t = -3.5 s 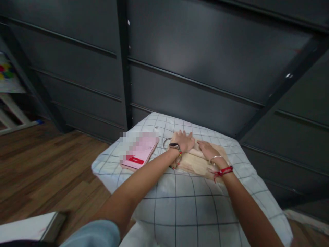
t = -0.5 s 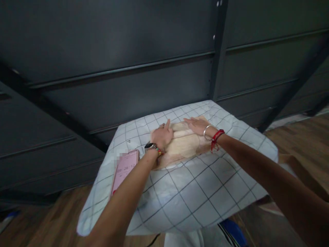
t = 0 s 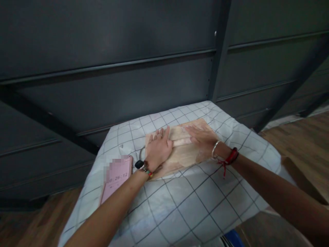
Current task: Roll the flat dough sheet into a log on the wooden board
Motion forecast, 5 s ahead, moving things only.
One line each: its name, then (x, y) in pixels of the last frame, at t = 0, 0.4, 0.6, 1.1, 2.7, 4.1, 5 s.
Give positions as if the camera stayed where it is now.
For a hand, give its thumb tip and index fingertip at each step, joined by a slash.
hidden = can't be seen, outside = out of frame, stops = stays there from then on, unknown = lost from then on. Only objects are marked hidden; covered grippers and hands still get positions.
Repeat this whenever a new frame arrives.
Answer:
wooden rolling pin: (181, 142) (181, 141) (181, 140) (183, 141) (182, 141) (186, 139) (187, 139)

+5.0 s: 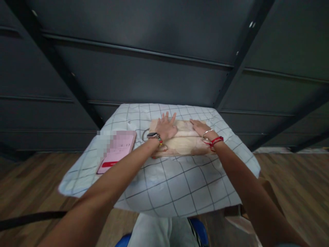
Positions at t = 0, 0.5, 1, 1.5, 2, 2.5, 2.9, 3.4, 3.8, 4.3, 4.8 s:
right hand: (193, 127)/(190, 121) (192, 127)/(189, 123) (192, 128)/(187, 125) (188, 124)/(184, 124) (188, 123)/(183, 122) (187, 126)/(183, 122) (188, 125)/(182, 120) (190, 126)/(185, 120) (190, 135)/(184, 129) (191, 132)/(185, 126) (192, 132)/(187, 125)

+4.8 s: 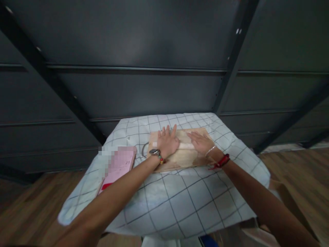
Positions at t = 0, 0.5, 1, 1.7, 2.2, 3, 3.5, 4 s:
right hand: (193, 142)/(188, 135) (194, 142)/(189, 137) (193, 142)/(187, 137) (193, 141)/(189, 133) (195, 140)/(191, 131) (196, 149)/(192, 139) (193, 135)/(190, 129) (191, 130)/(190, 122)

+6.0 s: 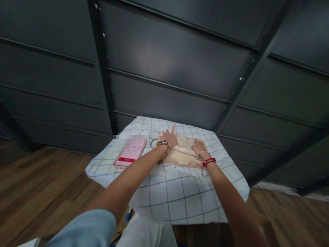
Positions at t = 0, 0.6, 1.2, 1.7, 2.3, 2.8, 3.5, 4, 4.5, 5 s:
left hand: (179, 139)/(176, 133) (176, 143)/(178, 129) (176, 145)/(178, 132) (175, 145)/(179, 133) (175, 145)/(178, 135) (175, 146)/(180, 136) (178, 144)/(178, 143) stops

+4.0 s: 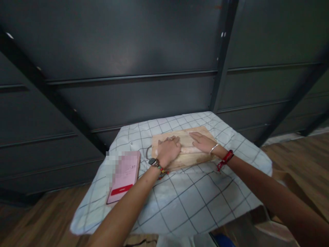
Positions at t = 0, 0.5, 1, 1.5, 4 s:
left hand: (178, 143)/(180, 143) (178, 143)/(180, 142) (179, 143)/(180, 140) (182, 143)/(185, 137) (183, 140)/(183, 132)

